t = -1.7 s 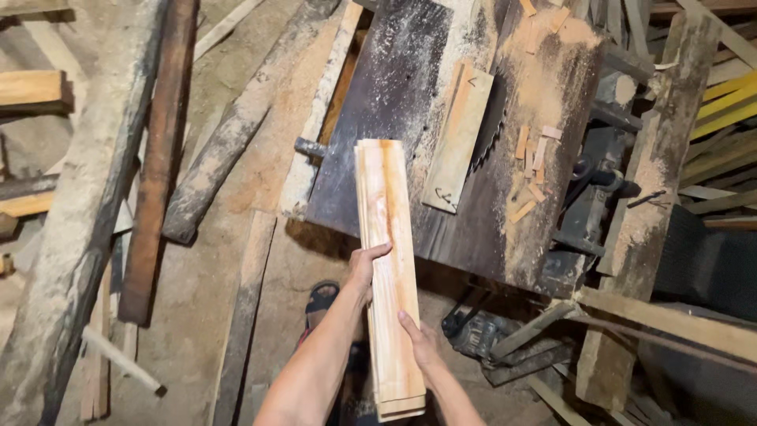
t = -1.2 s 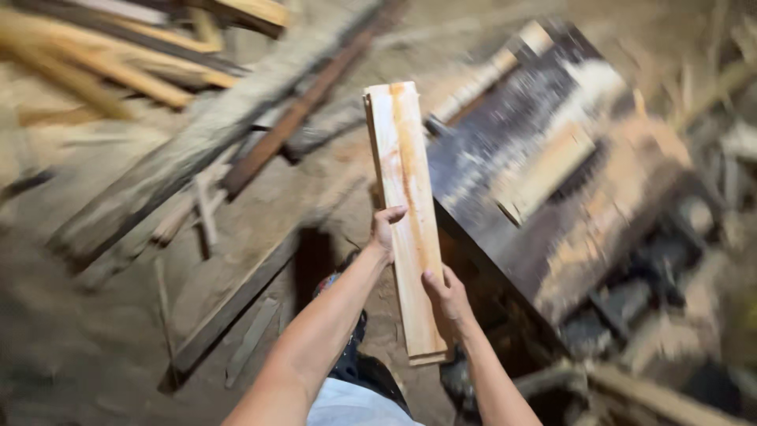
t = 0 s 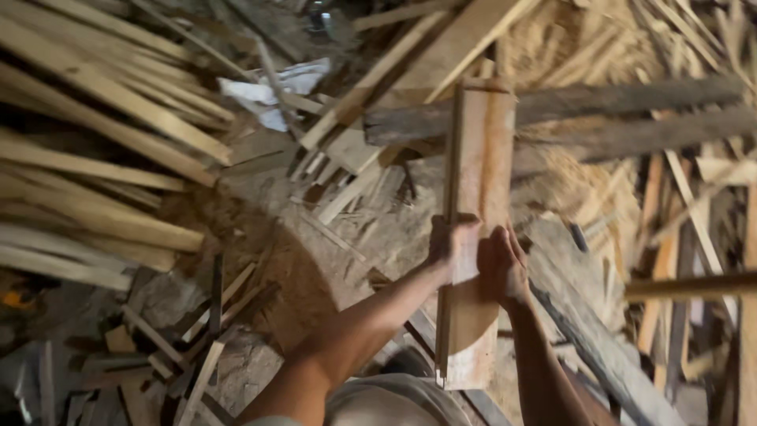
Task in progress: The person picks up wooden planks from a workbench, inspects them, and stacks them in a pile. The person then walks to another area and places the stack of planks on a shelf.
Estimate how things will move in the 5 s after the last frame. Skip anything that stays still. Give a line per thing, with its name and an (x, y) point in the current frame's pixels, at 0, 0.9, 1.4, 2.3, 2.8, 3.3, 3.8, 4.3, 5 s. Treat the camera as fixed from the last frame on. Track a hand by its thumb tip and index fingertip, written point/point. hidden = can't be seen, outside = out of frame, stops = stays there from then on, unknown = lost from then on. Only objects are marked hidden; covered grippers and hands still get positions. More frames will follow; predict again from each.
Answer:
stack of short pale wooden planks: (477, 234) (320, 78) (262, 9) outside outside outside outside outside outside
left hand: (472, 218)/(472, 220) (304, 60)/(319, 65) outside outside outside outside outside outside outside
right hand: (503, 232)/(496, 246) (331, 48)/(320, 62) outside outside outside outside outside outside outside

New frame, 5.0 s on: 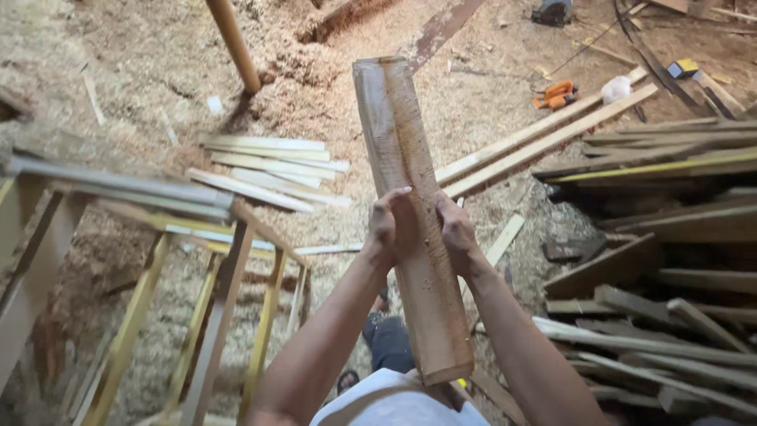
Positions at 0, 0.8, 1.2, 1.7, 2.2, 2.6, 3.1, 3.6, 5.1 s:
stack of short pale wooden planks: (415, 219) (453, 48) outside outside outside outside outside outside outside
left hand: (405, 187)/(432, 189) (445, 52)/(453, 61) (471, 3)/(481, 13) outside outside outside outside outside outside
right hand: (442, 194)/(418, 194) (472, 60)/(458, 66) (495, 12)/(485, 20) outside outside outside outside outside outside

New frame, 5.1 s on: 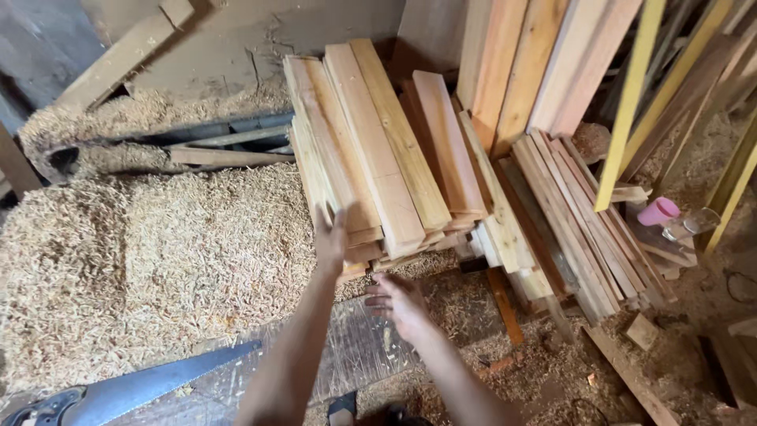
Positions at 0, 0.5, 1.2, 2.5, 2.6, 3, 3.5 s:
stack of short pale wooden planks: (334, 151) (317, 196) hidden hidden hidden hidden hidden
left hand: (343, 211)/(323, 208) (276, 356)/(240, 336) outside unknown
right hand: (378, 278)/(373, 279) (344, 332)/(331, 330) outside unknown

